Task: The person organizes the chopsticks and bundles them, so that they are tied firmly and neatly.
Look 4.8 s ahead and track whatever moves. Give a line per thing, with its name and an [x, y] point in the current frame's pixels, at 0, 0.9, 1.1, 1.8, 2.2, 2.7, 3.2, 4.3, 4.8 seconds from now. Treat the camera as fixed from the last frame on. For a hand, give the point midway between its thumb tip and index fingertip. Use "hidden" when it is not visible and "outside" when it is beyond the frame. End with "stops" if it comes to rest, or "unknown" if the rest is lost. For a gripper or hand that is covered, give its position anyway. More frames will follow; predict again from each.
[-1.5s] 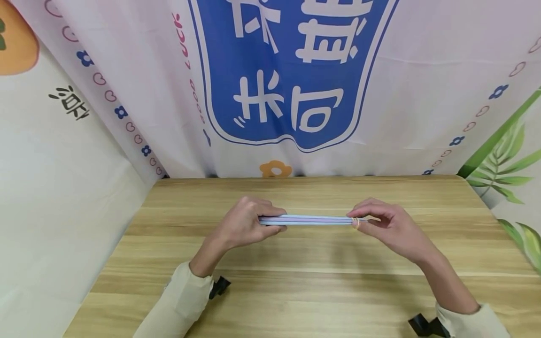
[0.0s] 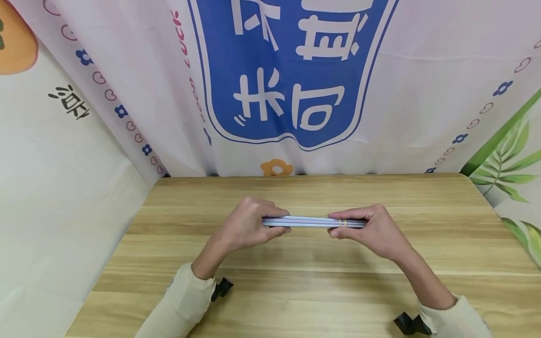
yellow rubber band: [342, 223] [340, 219] [340, 220] [337, 227] [338, 225] [339, 217] [334, 224] [332, 225] [331, 231]
left hand: [283, 226] [280, 223] [280, 224] [282, 229] [285, 228] [285, 225] [285, 228] [286, 228] [291, 233]
right hand: [322, 225] [335, 221] [334, 222] [324, 228] [322, 226] [335, 220] [323, 225] [325, 227] [315, 233]

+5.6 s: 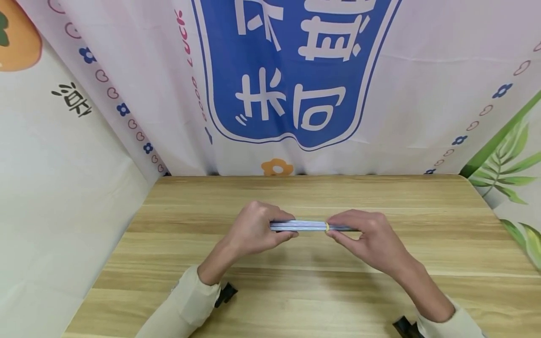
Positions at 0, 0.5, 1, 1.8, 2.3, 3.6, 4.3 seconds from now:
bundle of light blue chopsticks: [314, 226] [314, 230] [313, 228] [314, 232] [315, 229] [313, 240] [309, 248]
yellow rubber band: [327, 227] [326, 230] [324, 228] [322, 233] [318, 229] [314, 240] [311, 249]
left hand: [290, 230] [294, 233] [293, 231] [295, 235] [291, 233] [269, 243] [263, 248]
right hand: [320, 231] [313, 232] [318, 232] [312, 235] [321, 232] [343, 242] [338, 251]

